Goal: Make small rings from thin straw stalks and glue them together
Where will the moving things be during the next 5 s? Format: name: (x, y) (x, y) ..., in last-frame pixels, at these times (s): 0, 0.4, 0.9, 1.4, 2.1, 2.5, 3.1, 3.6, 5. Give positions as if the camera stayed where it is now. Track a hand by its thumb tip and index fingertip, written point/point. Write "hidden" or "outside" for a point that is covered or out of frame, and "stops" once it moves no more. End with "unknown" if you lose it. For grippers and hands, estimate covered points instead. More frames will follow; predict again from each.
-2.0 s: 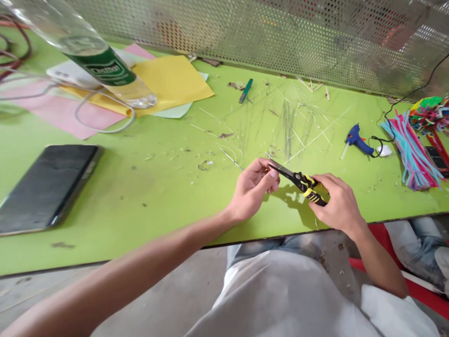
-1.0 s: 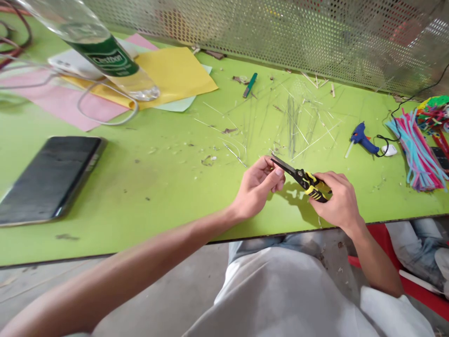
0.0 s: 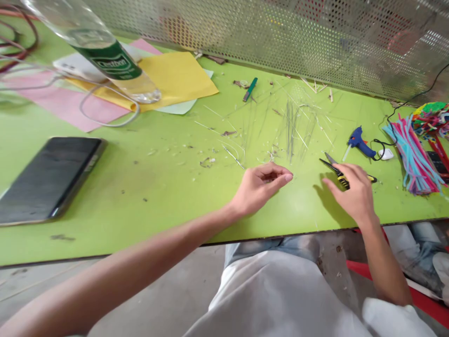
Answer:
short thin straw stalk: (292, 175) (294, 182) (302, 158) (297, 165) (289, 169) (291, 167) stops
small straw ring: (273, 154) (273, 154) (273, 154) (270, 154) (283, 169) (283, 167) (283, 161) (280, 160) (277, 161)
left hand: (294, 176)/(288, 180) (295, 183)/(291, 187) (261, 153)/(264, 152) (266, 156)/(266, 158) (289, 169)/(285, 173) (288, 164)/(287, 157) (292, 169)/(285, 169) (291, 169)/(284, 166) (287, 164)/(283, 165)
right hand: (326, 179)/(331, 167) (294, 186)/(289, 187) (305, 157)/(308, 159) (305, 158)/(310, 160) (291, 169)/(294, 170) (291, 168)/(297, 168) (297, 163)/(303, 163) (298, 163)/(304, 163) (290, 163)/(296, 167)

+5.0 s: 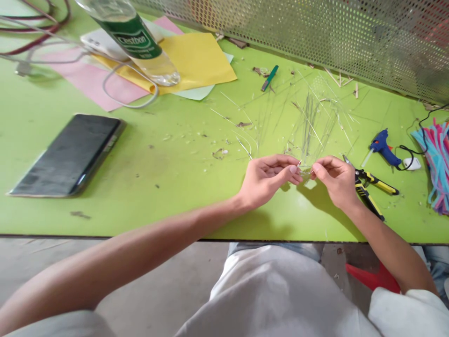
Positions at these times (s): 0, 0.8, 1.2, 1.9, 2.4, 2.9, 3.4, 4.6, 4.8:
short thin straw stalk: (308, 168) (306, 170) (304, 175) stops
small straw ring: (301, 169) (303, 170) (302, 180) (303, 186) stops
left hand: (305, 168)/(299, 167) (304, 166)/(300, 170) (310, 173)/(299, 181) (305, 182)/(299, 187) (306, 183)/(300, 187) (306, 184)/(301, 187) (306, 183)/(301, 187) (311, 179)/(299, 183) (308, 180)/(298, 183)
right hand: (308, 165)/(313, 170) (308, 164)/(311, 169) (302, 179)/(304, 174) (305, 188)/(306, 183) (303, 187)/(306, 182) (303, 186)/(307, 184) (303, 186)/(307, 183) (299, 182)/(304, 179) (300, 183)/(304, 179)

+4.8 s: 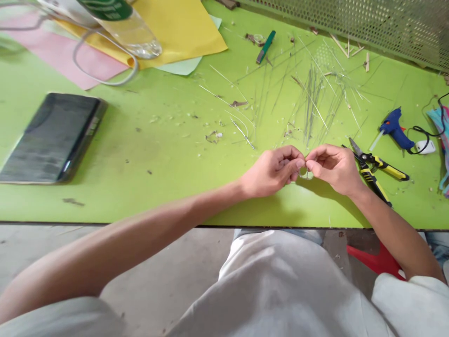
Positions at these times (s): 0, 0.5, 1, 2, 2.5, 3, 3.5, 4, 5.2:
short thin straw stalk: (306, 162) (306, 162) (309, 152) (310, 149) (310, 149) (307, 152) (304, 153) (305, 154) (308, 151)
small straw ring: (304, 168) (304, 169) (298, 142) (296, 136) (301, 139) (304, 144) stops
left hand: (311, 164)/(300, 168) (313, 165)/(301, 169) (303, 140)/(294, 145) (303, 143)/(290, 141) (308, 152)/(297, 147) (309, 149)/(301, 150) (308, 148)/(299, 151) (310, 157)/(301, 152) (307, 152)/(301, 148)
right hand: (302, 168)/(306, 164) (299, 167)/(306, 165) (312, 147)/(311, 149) (312, 150)/(311, 148) (310, 151)/(310, 148) (307, 154)/(307, 153) (305, 156)/(304, 155) (306, 154)/(306, 155) (307, 151)/(306, 156)

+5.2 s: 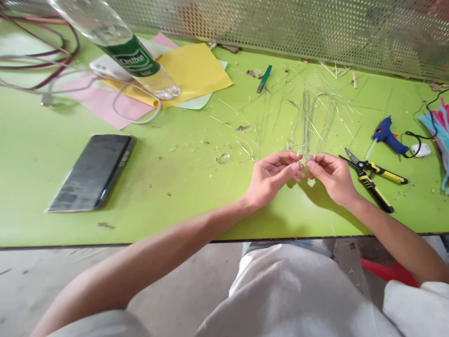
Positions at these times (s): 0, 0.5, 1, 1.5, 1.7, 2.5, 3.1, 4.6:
blue hot glue gun: (384, 131) (384, 131) (384, 131) (384, 131) (384, 131) (384, 131) (384, 131) (332, 156)
small straw ring: (301, 160) (291, 149) (303, 159) (298, 158) (304, 162) (302, 162) (289, 153) (307, 168)
left hand: (304, 165)/(299, 161) (297, 152)/(293, 152) (309, 167)/(303, 169) (307, 162)/(299, 168) (310, 166)/(302, 170) (310, 169)/(301, 171) (301, 157)/(288, 164) (312, 175)/(302, 172)
right hand: (304, 164)/(305, 168) (311, 161)/(309, 161) (310, 160)/(312, 166) (305, 167)/(308, 169) (301, 171)/(305, 169) (301, 170)/(304, 170) (351, 146)/(357, 131) (309, 163)/(313, 172)

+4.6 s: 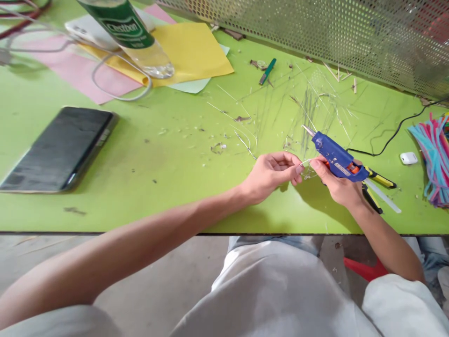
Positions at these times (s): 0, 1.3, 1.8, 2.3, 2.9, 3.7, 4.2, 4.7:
blue hot glue gun: (335, 155) (336, 157) (339, 159) (345, 157) (344, 158) (345, 159) (328, 187) (326, 185)
small straw ring: (307, 166) (308, 164) (308, 165) (309, 166) (308, 164) (307, 159) (303, 152) (302, 155)
left hand: (311, 173)/(300, 170) (310, 165)/(302, 167) (312, 167)/(299, 166) (312, 166)/(301, 165) (310, 166)/(302, 169) (309, 157)/(302, 165) (305, 150)/(297, 156) (306, 154)/(299, 159)
right hand: (309, 161)/(312, 171) (311, 164)/(312, 172) (312, 164)/(312, 172) (317, 165)/(317, 174) (317, 164)/(316, 174) (324, 161)/(316, 162) (321, 185)/(326, 189) (319, 179)/(328, 191)

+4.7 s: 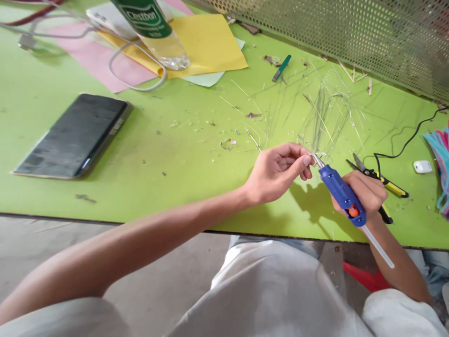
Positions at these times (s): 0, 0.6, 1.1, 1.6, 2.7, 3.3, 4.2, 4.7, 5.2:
blue hot glue gun: (341, 192) (341, 186) (337, 183) (335, 182) (334, 186) stops
small straw ring: (316, 157) (311, 152) (310, 154) (310, 151) (311, 153) (313, 155) (312, 154) (308, 149) (305, 147)
left hand: (323, 158)/(311, 161) (305, 153)/(306, 155) (305, 156)/(306, 158) (306, 151)/(304, 153) (318, 151)/(306, 159) (317, 156)/(307, 160) (318, 154)/(309, 161) (312, 148)/(302, 154) (294, 149)/(298, 150)
right hand: (331, 184)/(339, 196) (333, 183)/(333, 183) (330, 183)/(331, 182) (330, 181)/(332, 182) (329, 182)/(328, 184) (329, 184)/(333, 188) (329, 183)/(331, 187) (331, 183)/(332, 186) (328, 183)/(334, 191)

